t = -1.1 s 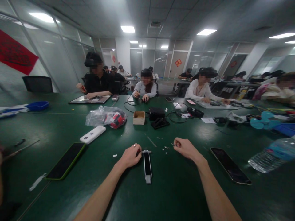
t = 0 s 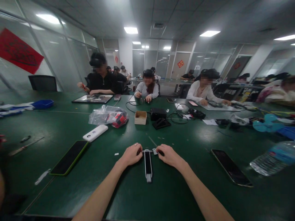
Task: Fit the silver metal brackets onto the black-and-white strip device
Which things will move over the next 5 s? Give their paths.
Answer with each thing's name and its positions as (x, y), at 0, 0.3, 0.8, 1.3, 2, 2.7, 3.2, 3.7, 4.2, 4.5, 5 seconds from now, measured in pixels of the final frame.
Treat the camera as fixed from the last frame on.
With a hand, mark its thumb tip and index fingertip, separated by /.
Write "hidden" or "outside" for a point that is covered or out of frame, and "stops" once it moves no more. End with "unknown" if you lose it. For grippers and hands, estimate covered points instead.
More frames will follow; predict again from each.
silver metal bracket: (155, 152) (154, 152) (153, 152) (155, 151) (156, 153) (157, 152) (175, 143) hidden hidden hidden hidden
right hand: (159, 153)/(156, 153) (159, 155)/(156, 154) (153, 152)/(153, 152) (173, 141)/(172, 141) (156, 156)/(155, 149) (155, 154)/(154, 150) (172, 144)/(171, 142) (173, 146)/(172, 142) (171, 144)/(170, 143) (172, 144)/(170, 145) (173, 144)/(173, 145)

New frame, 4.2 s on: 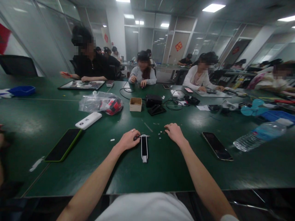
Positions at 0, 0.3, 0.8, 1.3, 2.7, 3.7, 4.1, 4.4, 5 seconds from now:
right hand: (166, 130)/(165, 128) (166, 130)/(165, 130) (168, 130)/(167, 130) (166, 130)/(167, 131) (154, 135)/(152, 135) (150, 137)/(148, 137) stops

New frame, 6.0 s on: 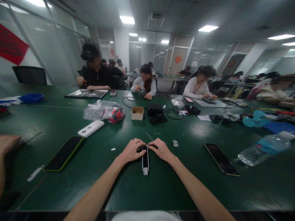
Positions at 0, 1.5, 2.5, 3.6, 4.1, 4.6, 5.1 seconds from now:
silver metal bracket: (176, 143) (155, 141) (152, 147) stops
left hand: (145, 151)/(146, 146) (138, 147)/(139, 147) stops
right hand: (149, 147)/(147, 146) (156, 143)/(158, 145) (150, 148)/(151, 148) (165, 138)/(164, 138) (166, 143)/(165, 143) (156, 143)/(156, 145) (151, 146)/(152, 148)

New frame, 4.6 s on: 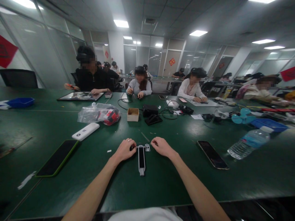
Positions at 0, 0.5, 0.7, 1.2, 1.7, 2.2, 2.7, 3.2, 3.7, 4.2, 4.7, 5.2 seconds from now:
right hand: (152, 143)/(152, 145) (147, 146)/(148, 148) (147, 146)/(148, 149) (147, 146)/(148, 149) (147, 147)/(148, 148) (147, 147)/(147, 147) (159, 142)/(157, 141) (154, 140)/(153, 142) (142, 147)/(140, 146) (141, 148)/(141, 149) (144, 146)/(144, 147) (146, 146)/(145, 147)

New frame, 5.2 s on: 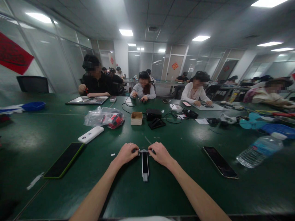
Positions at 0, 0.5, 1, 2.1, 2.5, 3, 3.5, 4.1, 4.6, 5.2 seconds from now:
right hand: (150, 151)/(149, 151) (150, 153)/(148, 151) (151, 152)/(148, 151) (151, 152)/(149, 150) (151, 152)/(149, 150) (151, 152)/(149, 150) (153, 151)/(151, 148) (162, 154)/(161, 153) (154, 152)/(152, 151) (151, 152)/(150, 152)

